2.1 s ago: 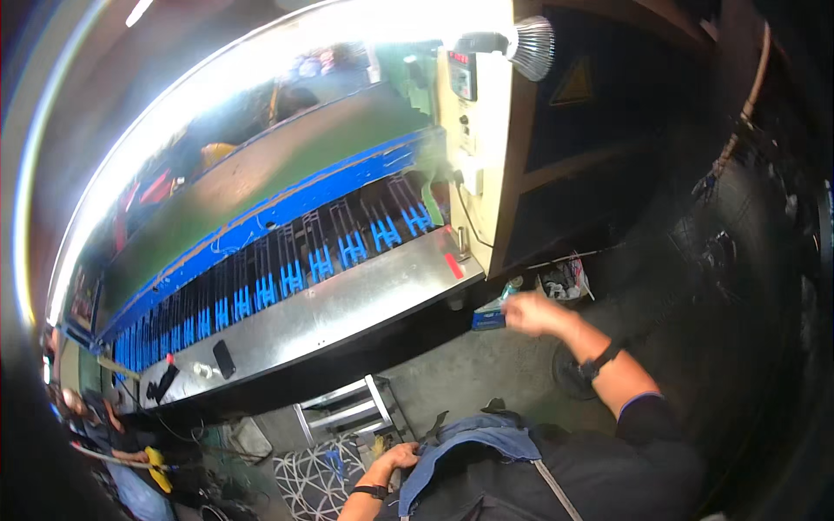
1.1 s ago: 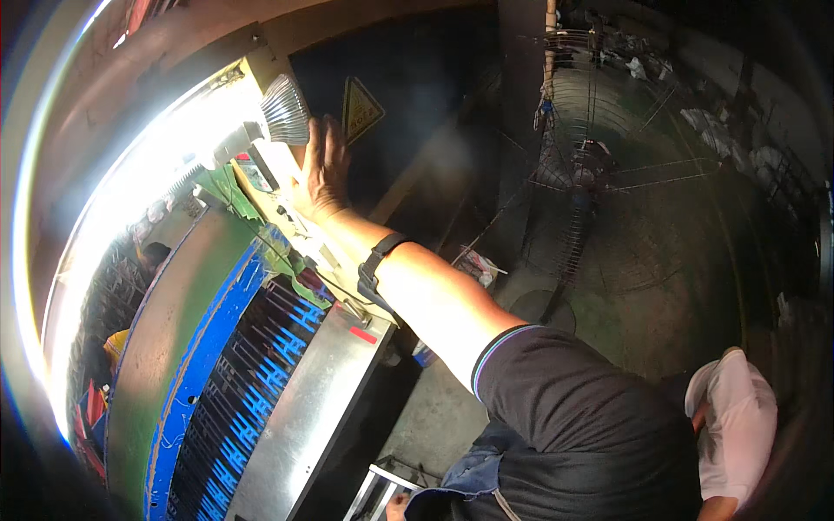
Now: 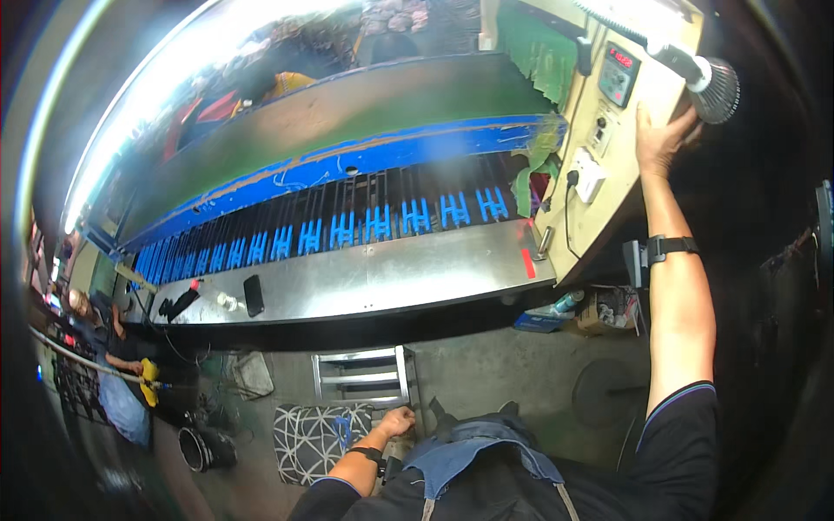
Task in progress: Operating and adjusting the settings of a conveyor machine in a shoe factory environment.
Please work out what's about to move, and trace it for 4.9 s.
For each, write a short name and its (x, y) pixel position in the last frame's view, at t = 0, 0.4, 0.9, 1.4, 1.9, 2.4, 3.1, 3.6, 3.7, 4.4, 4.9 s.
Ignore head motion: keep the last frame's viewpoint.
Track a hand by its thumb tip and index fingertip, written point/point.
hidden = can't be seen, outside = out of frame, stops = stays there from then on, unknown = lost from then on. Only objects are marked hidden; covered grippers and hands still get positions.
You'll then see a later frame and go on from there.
left hand: (413, 421)/(411, 419) (406, 430)/(402, 428) (414, 430)/(412, 428) (412, 430)/(410, 427) (412, 432)/(410, 431) stops

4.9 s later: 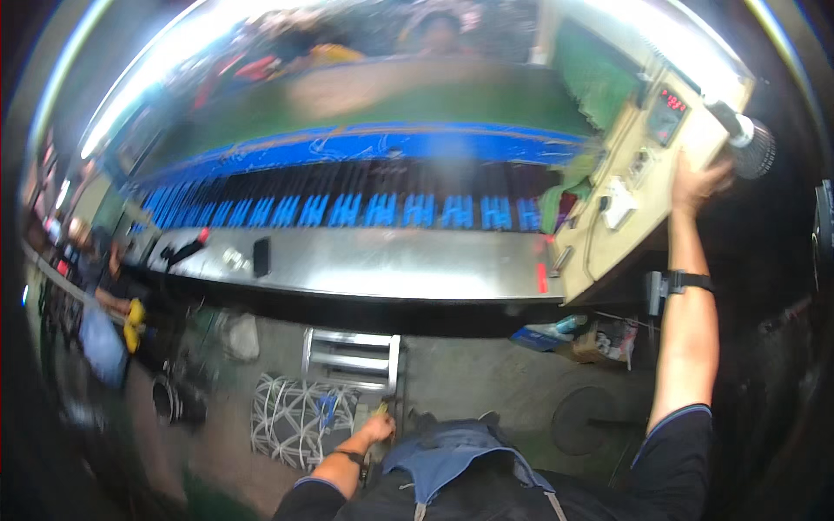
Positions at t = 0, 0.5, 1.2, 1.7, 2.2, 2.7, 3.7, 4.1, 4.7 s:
left hand: (394, 424)/(392, 429) (383, 415)/(378, 409) (392, 428)/(391, 430) (390, 424)/(388, 428) (390, 428)/(389, 431) (388, 425)/(389, 423) (394, 414)/(392, 412) (392, 418)/(389, 417) (394, 422)/(392, 423)

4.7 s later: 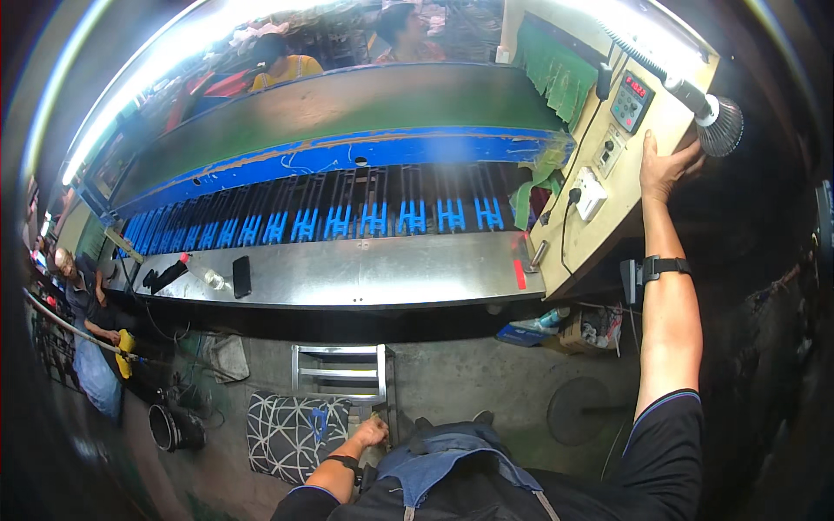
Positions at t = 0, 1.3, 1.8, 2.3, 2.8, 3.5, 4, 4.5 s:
left hand: (387, 431)/(385, 431) (387, 439)/(387, 442) (389, 441)/(390, 445) (383, 451)/(384, 452) stops

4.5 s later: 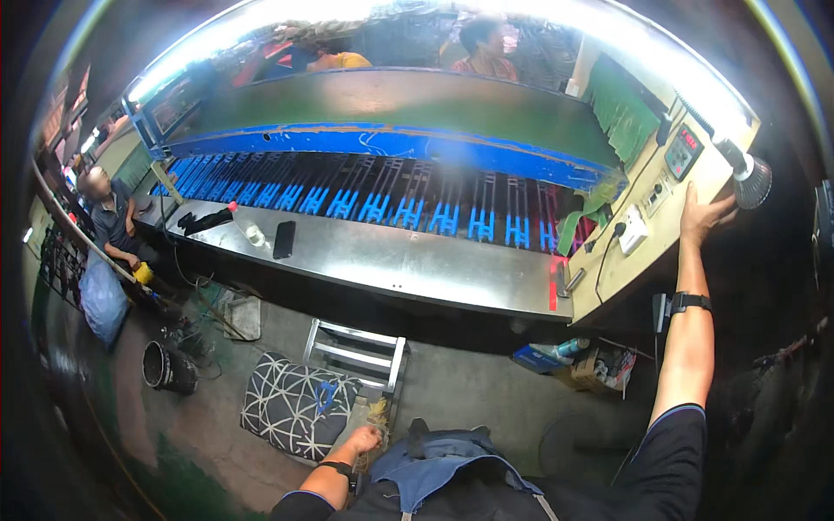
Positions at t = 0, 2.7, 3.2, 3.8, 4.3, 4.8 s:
left hand: (378, 437)/(378, 436) (372, 442)/(374, 444) (365, 446)/(368, 452) (372, 443)/(374, 446) stops

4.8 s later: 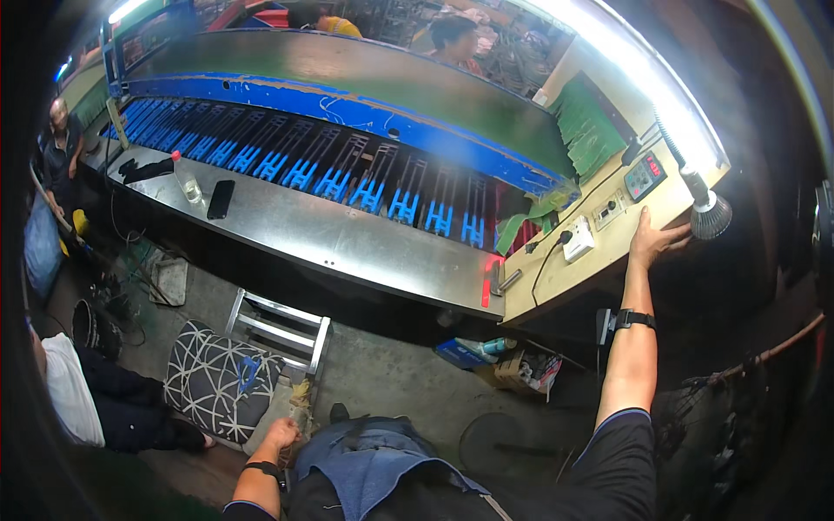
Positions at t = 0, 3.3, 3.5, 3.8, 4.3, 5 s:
left hand: (296, 430)/(298, 429) (296, 438)/(300, 442) (293, 441)/(297, 448) (293, 439)/(296, 443) (294, 435)/(296, 435) (292, 434)/(294, 435)

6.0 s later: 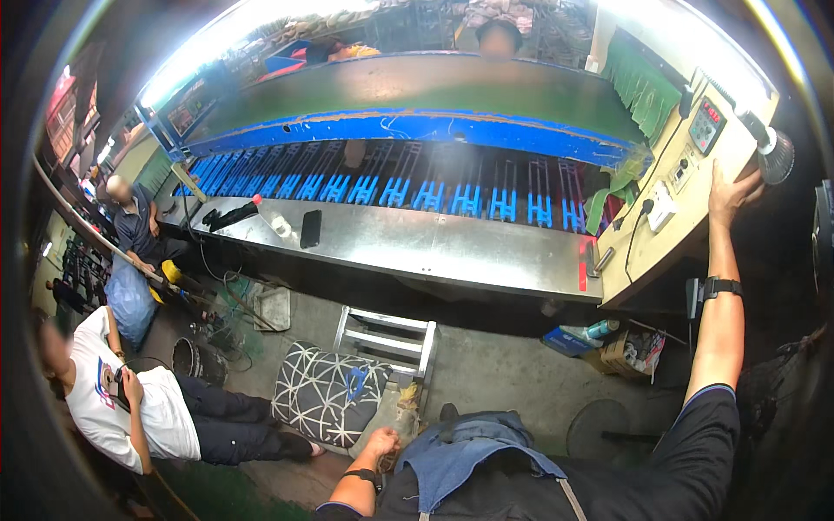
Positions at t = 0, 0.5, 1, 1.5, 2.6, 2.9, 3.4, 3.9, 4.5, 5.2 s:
left hand: (396, 437)/(397, 436) (397, 435)/(399, 435) (398, 434)/(399, 432) (399, 432)/(400, 430) (400, 431)/(401, 430) (398, 432)/(400, 430) (399, 432)/(401, 430) (399, 433)/(400, 430) (398, 432)/(400, 430) (423, 388)/(423, 394)

